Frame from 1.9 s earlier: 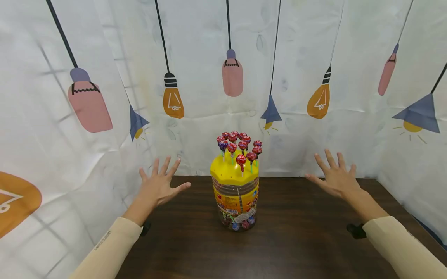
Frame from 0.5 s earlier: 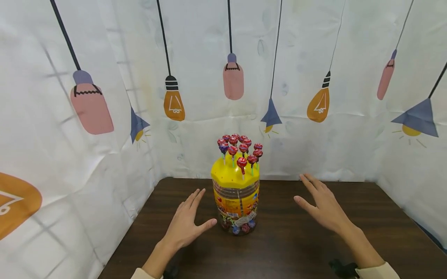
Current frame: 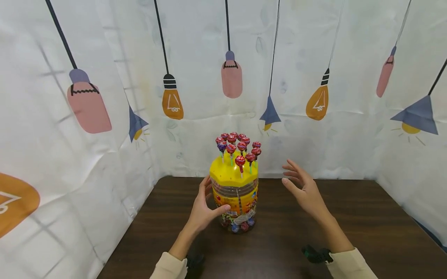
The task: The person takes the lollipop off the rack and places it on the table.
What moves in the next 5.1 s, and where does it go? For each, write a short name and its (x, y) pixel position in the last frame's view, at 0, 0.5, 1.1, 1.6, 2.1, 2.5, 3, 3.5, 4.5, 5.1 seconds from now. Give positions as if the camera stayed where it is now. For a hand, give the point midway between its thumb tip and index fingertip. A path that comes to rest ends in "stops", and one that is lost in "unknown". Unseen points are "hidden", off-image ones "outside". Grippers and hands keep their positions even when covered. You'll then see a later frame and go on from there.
dark red lollipop with green stick: (256, 145) (256, 145) (256, 145) (265, 135) (280, 161) (287, 169) (287, 177) (285, 189) (286, 192) (285, 194)
right hand: (281, 170) (261, 153) (250, 147) (258, 135) (274, 161) (283, 170) (282, 178) (280, 190) (282, 194) (281, 196)

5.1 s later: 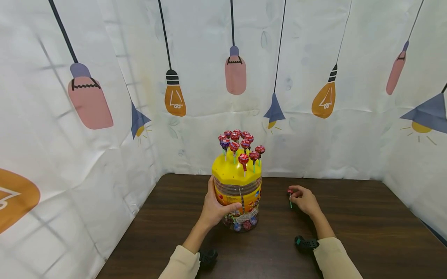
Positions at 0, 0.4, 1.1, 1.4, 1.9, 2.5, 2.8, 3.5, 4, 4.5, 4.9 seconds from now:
dark red lollipop with green stick: (261, 150) (261, 150) (261, 150) (261, 150) (261, 150) (266, 140) (273, 140) (285, 163) (294, 174) (299, 180) (298, 185)
right hand: (285, 195) (284, 195) (275, 171) (265, 165) (254, 154) (259, 142) (266, 143) (280, 165) (288, 176) (293, 183) (292, 188)

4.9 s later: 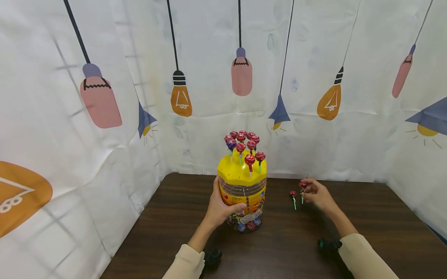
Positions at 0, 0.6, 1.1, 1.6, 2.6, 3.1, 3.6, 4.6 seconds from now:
dark red lollipop with green stick: (302, 186) (301, 189) (302, 190) (301, 192) (299, 195) stops
dark red lollipop with green stick: (261, 157) (261, 157) (261, 157) (261, 157) (261, 157) (261, 157) (261, 157) (266, 150)
right hand: (296, 189) (295, 193) (295, 194) (295, 196) (293, 185) (270, 166) (254, 158) (259, 151)

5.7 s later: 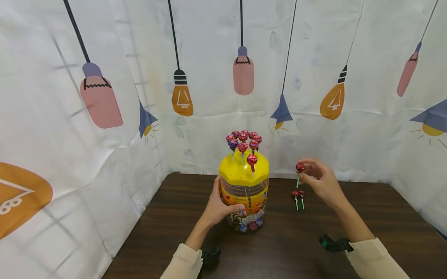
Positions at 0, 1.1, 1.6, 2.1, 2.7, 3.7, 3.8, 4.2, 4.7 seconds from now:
dark red lollipop with green stick: (300, 168) (313, 182) (311, 189) (310, 191) (309, 195) stops
right hand: (294, 170) (307, 184) (305, 191) (304, 193) (304, 197) (288, 166) (281, 163) (258, 160) (247, 163)

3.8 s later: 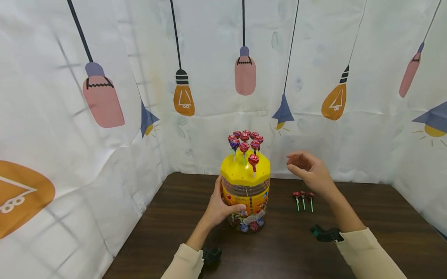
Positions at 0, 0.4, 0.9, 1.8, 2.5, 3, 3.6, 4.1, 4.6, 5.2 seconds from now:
bright red lollipop with white stick: (254, 161) (254, 161) (254, 161) (254, 155) (285, 158) (304, 167) (315, 178) (319, 185) (319, 191) (319, 194)
right hand: (283, 163) (260, 160) (249, 163) (249, 157) (279, 159) (298, 168) (309, 178) (314, 187) (313, 192) (314, 197)

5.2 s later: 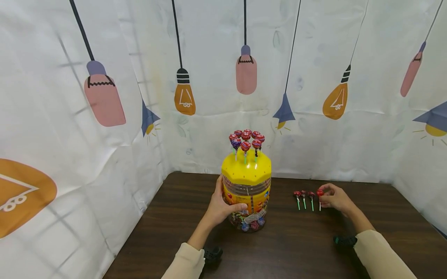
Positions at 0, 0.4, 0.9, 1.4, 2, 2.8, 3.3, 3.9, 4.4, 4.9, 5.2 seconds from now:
red lollipop with yellow stick: (261, 139) (261, 139) (261, 139) (261, 139) (261, 139) (260, 138) (265, 132) (290, 147) (306, 169) (318, 175) (324, 175)
right hand: (314, 196) (315, 197) (315, 199) (314, 199) (290, 164) (254, 141) (259, 133) (283, 149) (300, 170) (313, 177) (318, 177)

